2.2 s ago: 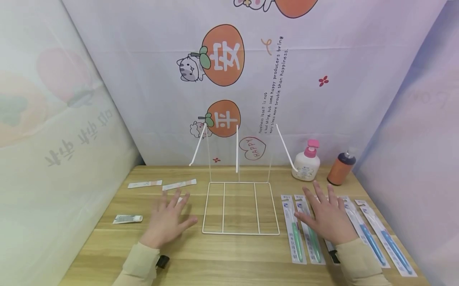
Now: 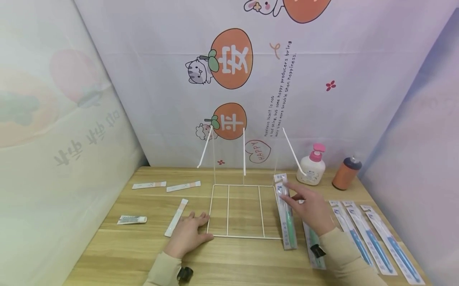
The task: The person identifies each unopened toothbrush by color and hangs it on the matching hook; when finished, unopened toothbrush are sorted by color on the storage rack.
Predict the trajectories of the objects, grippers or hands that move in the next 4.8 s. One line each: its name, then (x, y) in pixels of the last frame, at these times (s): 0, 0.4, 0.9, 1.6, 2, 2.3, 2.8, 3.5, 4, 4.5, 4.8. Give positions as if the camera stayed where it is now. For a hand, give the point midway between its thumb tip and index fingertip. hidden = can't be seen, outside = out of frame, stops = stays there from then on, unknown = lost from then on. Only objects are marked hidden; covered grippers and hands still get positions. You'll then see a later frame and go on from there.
green toothbrush in package: (285, 211) (267, 203) (246, 203) (244, 171) (242, 159) (241, 156) stops
right hand: (287, 191) (273, 188) (250, 190) (249, 160) (247, 147) (248, 145) (249, 144) (279, 168) (309, 198) (311, 208) (310, 211)

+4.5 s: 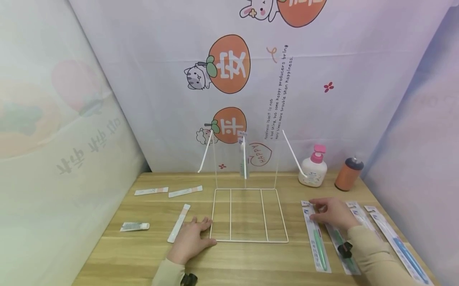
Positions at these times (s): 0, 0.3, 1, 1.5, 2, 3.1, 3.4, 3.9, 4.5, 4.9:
green toothbrush in package: (316, 236) (316, 235) (313, 230) (296, 219) (273, 213) (247, 212) (246, 202) (243, 173) (244, 167) (245, 166)
right hand: (314, 210) (313, 213) (311, 205) (295, 194) (274, 191) (250, 196) (249, 188) (250, 165) (250, 158) (252, 160)

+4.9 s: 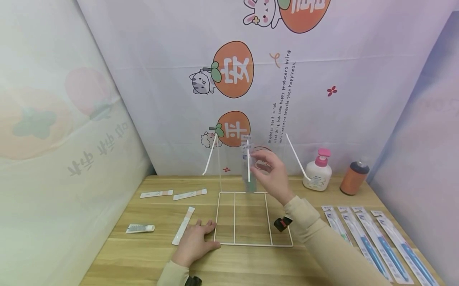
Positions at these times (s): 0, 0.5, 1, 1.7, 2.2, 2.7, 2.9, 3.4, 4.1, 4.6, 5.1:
green toothbrush in package: (339, 232) (339, 232) (339, 232) (339, 232) (349, 237) (349, 239) (348, 238) (347, 238) (319, 228) (288, 220) (260, 216)
right hand: (256, 163) (285, 179) (328, 202) (342, 219) (338, 219) (338, 217) (339, 216) (338, 211) (312, 202) (285, 198) (260, 201)

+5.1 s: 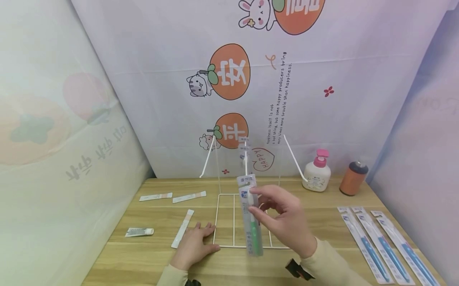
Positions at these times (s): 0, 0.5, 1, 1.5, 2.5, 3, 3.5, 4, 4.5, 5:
green toothbrush in package: (252, 216) (248, 209) (245, 190) (244, 181) stops
right hand: (256, 202) (252, 194) (251, 178) (251, 173) (251, 172) (252, 173) (258, 177) (302, 184) (355, 191) (363, 208)

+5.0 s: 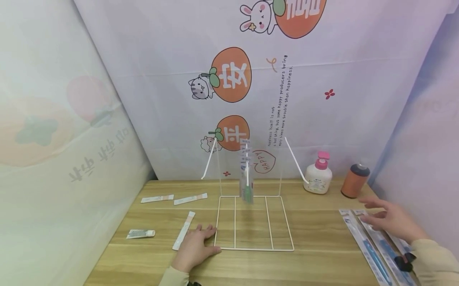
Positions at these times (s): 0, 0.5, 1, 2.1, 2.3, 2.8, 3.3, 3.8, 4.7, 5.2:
blue toothbrush in package: (366, 247) (366, 247) (362, 236) (370, 242) (364, 238) (349, 235) (337, 234) (325, 235) (300, 197) (291, 180)
right hand: (365, 210) (358, 216) (356, 221) (359, 213) (355, 209) (339, 201) (332, 198) (322, 202) (303, 179) (297, 164)

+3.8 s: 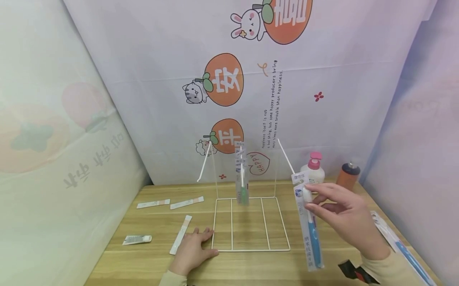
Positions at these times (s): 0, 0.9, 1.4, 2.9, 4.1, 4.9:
blue toothbrush in package: (308, 222) (290, 193) (282, 179) (276, 165) stops
right hand: (313, 199) (296, 178) (289, 164) (286, 155) (302, 162) (340, 196)

